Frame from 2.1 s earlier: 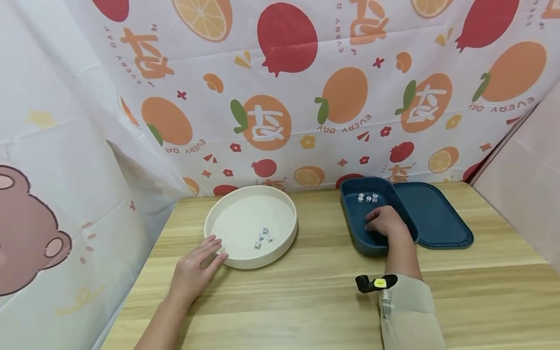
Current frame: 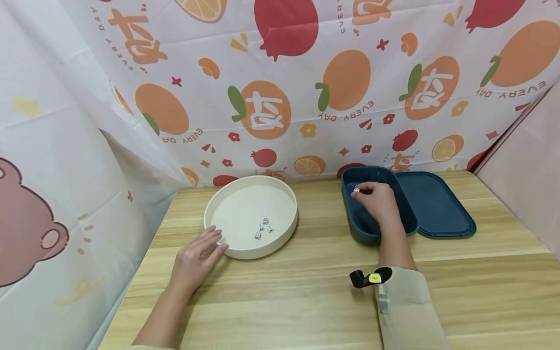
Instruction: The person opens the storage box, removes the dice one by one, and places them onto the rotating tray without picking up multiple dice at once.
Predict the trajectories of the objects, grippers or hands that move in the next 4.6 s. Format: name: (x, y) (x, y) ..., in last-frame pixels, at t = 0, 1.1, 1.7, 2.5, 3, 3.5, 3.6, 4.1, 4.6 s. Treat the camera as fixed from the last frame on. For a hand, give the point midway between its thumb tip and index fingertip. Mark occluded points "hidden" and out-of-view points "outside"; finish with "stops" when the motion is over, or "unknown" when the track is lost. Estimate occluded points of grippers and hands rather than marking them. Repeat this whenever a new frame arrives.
small white die: (356, 191) (266, 221) (269, 228) (265, 235) stops
right hand: (339, 191) (249, 223) (245, 229) (248, 227) (254, 223) (325, 186) (340, 182) (353, 192) (348, 195)

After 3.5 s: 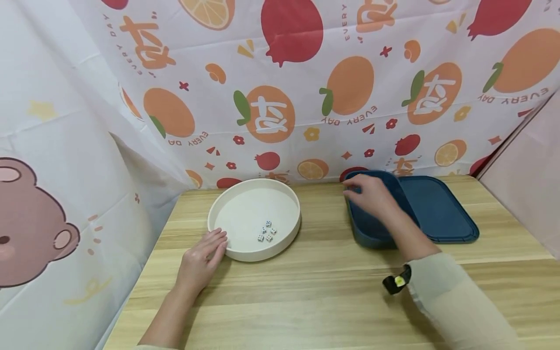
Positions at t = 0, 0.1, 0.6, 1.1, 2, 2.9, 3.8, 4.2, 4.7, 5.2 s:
small white die: hidden hidden hidden hidden hidden hidden (373, 216) (372, 213) (373, 211) (370, 202)
right hand: (328, 189) (343, 185) (356, 195) (351, 198) (348, 208) (359, 220) (360, 216) (359, 215) (359, 213) (356, 204)

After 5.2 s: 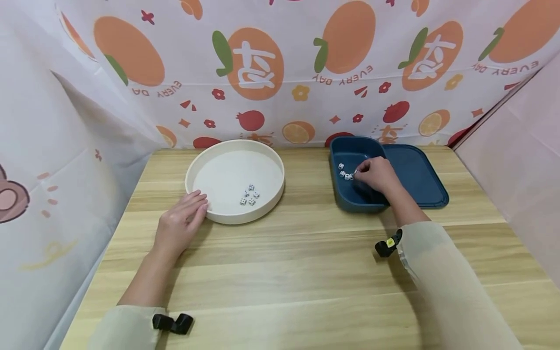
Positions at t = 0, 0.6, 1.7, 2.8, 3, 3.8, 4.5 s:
small white die: (356, 173) (293, 173) (260, 188) stops
right hand: (341, 174) (275, 174) (240, 189) (282, 161) (312, 160) (338, 177) (336, 182)

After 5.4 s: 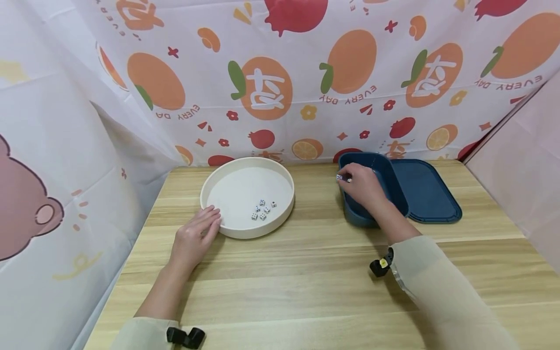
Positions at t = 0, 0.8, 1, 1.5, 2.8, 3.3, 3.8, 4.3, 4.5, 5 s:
small white die: (339, 177) (256, 202) (248, 204) (249, 208) stops
right hand: (323, 179) (240, 200) (231, 205) (232, 213) (296, 173) (337, 176) (342, 190) (343, 194) (342, 193) (343, 184)

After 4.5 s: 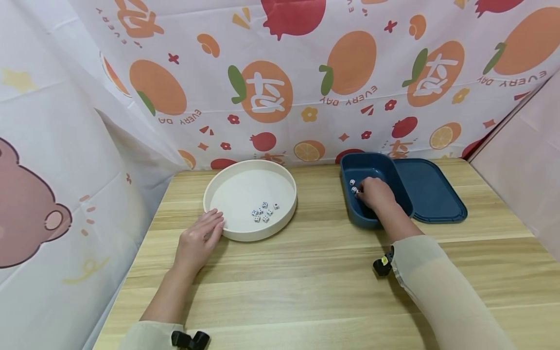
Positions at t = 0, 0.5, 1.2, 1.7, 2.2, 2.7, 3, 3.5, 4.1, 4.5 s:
small white die: (359, 192) (360, 183) (316, 177) (276, 196) (260, 201) stops
right hand: (345, 194) (346, 185) (301, 177) (260, 193) (239, 204) (241, 207) (242, 207) (241, 205) (283, 173) (336, 171)

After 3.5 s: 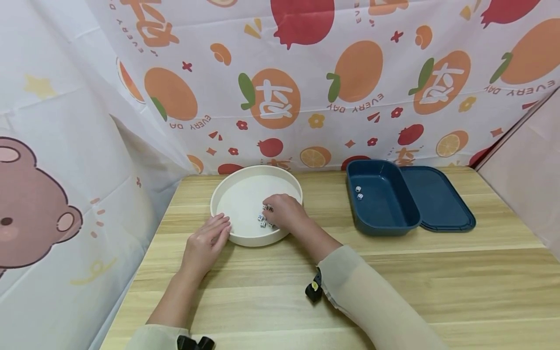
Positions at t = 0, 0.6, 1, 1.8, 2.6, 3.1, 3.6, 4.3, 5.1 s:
small white die: (360, 196) (360, 196) (360, 196) (359, 195) (336, 172) (280, 198) (259, 210) stops
right hand: (248, 208) (289, 178) (342, 176) (345, 198) (321, 174) (264, 198) (243, 212) (245, 212) (269, 191)

